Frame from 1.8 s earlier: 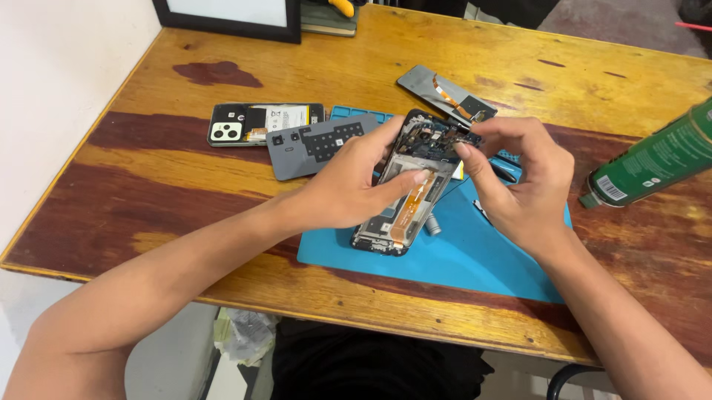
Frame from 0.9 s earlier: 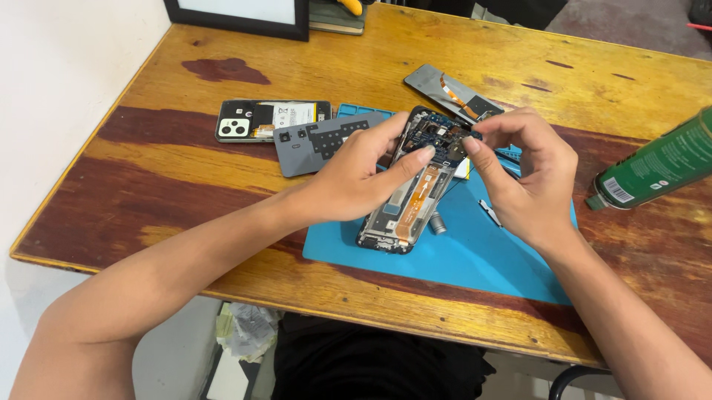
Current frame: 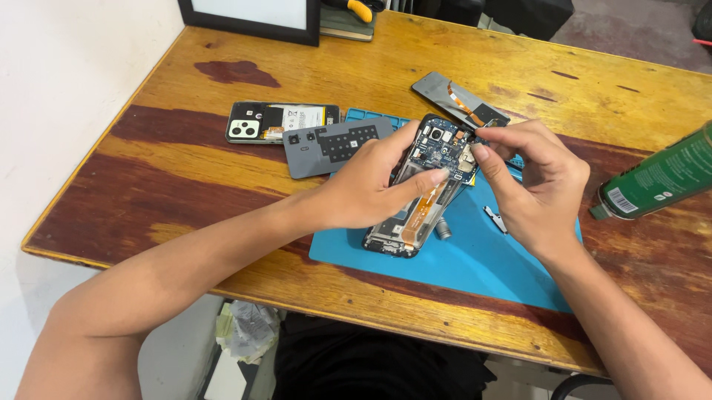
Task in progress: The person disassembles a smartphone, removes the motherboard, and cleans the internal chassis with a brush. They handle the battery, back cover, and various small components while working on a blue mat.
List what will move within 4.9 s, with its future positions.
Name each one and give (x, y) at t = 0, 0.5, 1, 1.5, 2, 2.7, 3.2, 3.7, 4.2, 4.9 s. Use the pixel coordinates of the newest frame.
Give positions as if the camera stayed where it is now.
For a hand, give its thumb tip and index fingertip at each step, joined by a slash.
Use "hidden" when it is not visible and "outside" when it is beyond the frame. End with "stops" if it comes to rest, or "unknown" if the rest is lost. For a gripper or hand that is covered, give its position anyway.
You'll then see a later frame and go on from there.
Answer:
left hand: (444, 176)/(449, 142) (441, 176)/(444, 141) (438, 178)/(443, 138) (438, 179)/(445, 135) (437, 178)/(443, 137) (437, 181)/(443, 136) (431, 180)/(439, 132) (434, 173)/(440, 124) (434, 176)/(442, 133) (434, 172)/(442, 124)
right hand: (475, 151)/(481, 131) (477, 150)/(487, 139) (475, 149)/(483, 137) (480, 143)/(480, 128) (482, 142)/(480, 131) (473, 144)/(472, 132) (448, 178)/(463, 129) (451, 172)/(472, 123) (452, 174)/(471, 129) (450, 170)/(456, 131)

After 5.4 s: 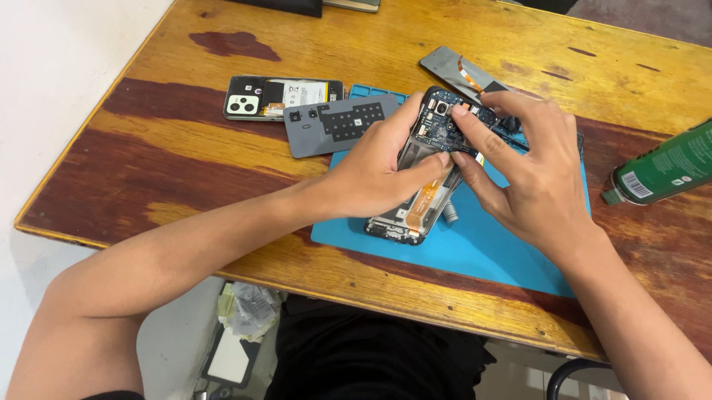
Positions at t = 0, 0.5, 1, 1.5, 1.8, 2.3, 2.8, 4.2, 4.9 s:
opened smartphone chassis: (427, 167) (426, 166) (424, 164) (423, 167) (425, 168) (426, 166) (424, 165) (429, 175) (438, 176)
left hand: (448, 157)/(457, 104) (445, 157)/(456, 106) (441, 155)/(452, 105) (438, 155)/(451, 110) (443, 147)/(451, 106) (445, 143)/(455, 104) (447, 137)/(451, 119) (451, 137)/(438, 131) (448, 147)/(450, 99)
right hand: (462, 160)/(457, 118) (458, 161)/(452, 115) (454, 162)/(452, 113) (458, 165)/(449, 113) (459, 159)/(448, 111) (461, 160)/(454, 110) (458, 159)/(494, 84) (453, 159)/(454, 147) (460, 151)/(444, 141)

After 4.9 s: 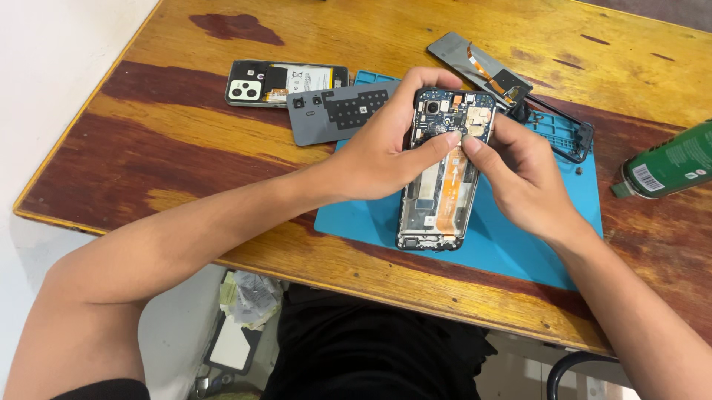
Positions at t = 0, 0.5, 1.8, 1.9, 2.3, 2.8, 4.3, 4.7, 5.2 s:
opened smartphone chassis: (445, 169) (443, 172) (425, 171) (424, 171) (425, 174) (424, 173) (427, 157) stops
blue phone motherboard: (453, 119) (454, 121) (440, 121) (439, 122) (443, 126) (443, 127) (441, 108) (442, 111) (444, 114)
left hand: (457, 139)/(460, 89) (453, 146)/(455, 93) (454, 143)/(451, 100) (453, 146)/(451, 103) (456, 154)/(455, 103) (456, 171)/(453, 101) (458, 139)/(445, 89) (458, 143)/(445, 94) (462, 148)/(448, 97)
right hand: (469, 144)/(452, 132) (470, 147)/(452, 132) (489, 168)/(488, 159) (487, 163)/(486, 153) (482, 157)/(485, 148) (479, 154)/(485, 144) (468, 167)/(463, 174) stops

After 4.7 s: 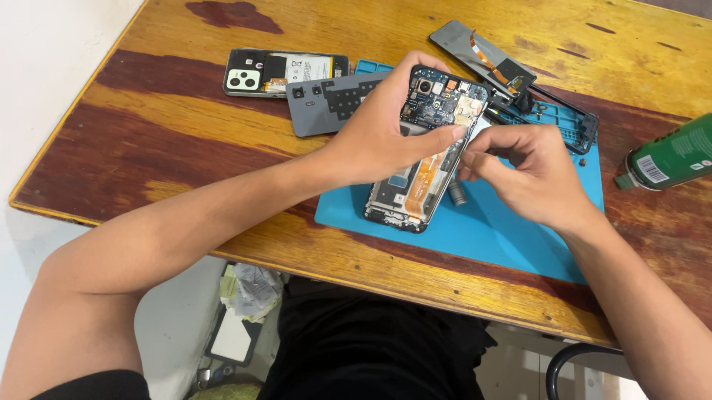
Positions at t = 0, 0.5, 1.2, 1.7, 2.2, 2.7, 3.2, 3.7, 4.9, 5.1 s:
blue phone motherboard: (444, 100) (446, 103) (451, 106) (451, 110) (452, 112) stops
left hand: (460, 134)/(448, 82) (464, 139)/(451, 85) (462, 145)/(458, 87) (464, 148)/(460, 87) (464, 152)/(463, 89) (467, 146)/(460, 90) (466, 147)/(463, 92) stops
right hand: (470, 156)/(465, 165) (472, 156)/(465, 165) (482, 151)/(472, 171) stops

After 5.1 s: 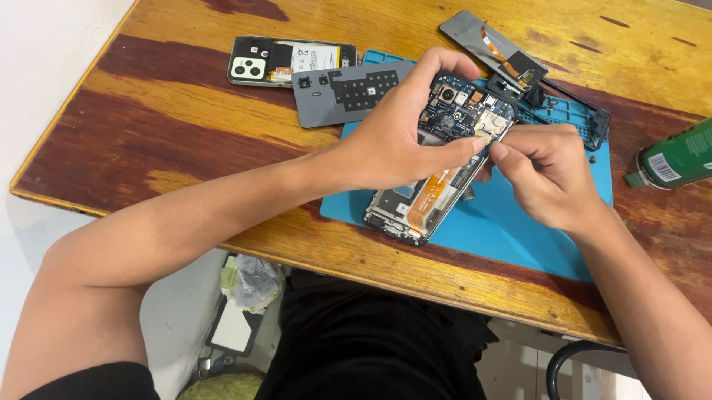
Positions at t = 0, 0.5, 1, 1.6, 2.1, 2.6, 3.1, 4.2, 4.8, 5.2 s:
left hand: (479, 149)/(473, 84) (479, 155)/(476, 80) (477, 152)/(477, 82) (479, 148)/(478, 81) (480, 148)/(474, 87) (477, 150)/(478, 82) (475, 153)/(476, 81) (474, 159)/(472, 99) (480, 158)/(478, 99) (481, 146)/(472, 92)
right hand: (495, 146)/(485, 166) (496, 143)/(485, 165) (498, 147)/(491, 169) (497, 143)/(485, 165) (500, 147)/(488, 168) (496, 145)/(486, 168) (495, 146)/(493, 175) (496, 149)/(495, 179) (504, 153)/(500, 184) (512, 150)/(488, 174)

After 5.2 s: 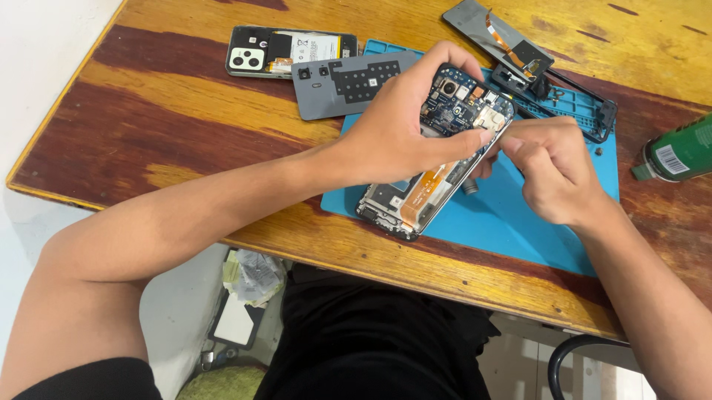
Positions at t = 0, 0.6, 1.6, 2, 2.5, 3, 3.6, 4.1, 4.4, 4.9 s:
right hand: (516, 143)/(491, 169) (505, 128)/(489, 154) (514, 137)/(490, 156) (507, 132)/(488, 157) (511, 137)/(488, 157) (507, 133)/(486, 156) (504, 135)/(486, 157) (505, 138)/(487, 160) (503, 137)/(486, 160) (501, 134)/(482, 155)

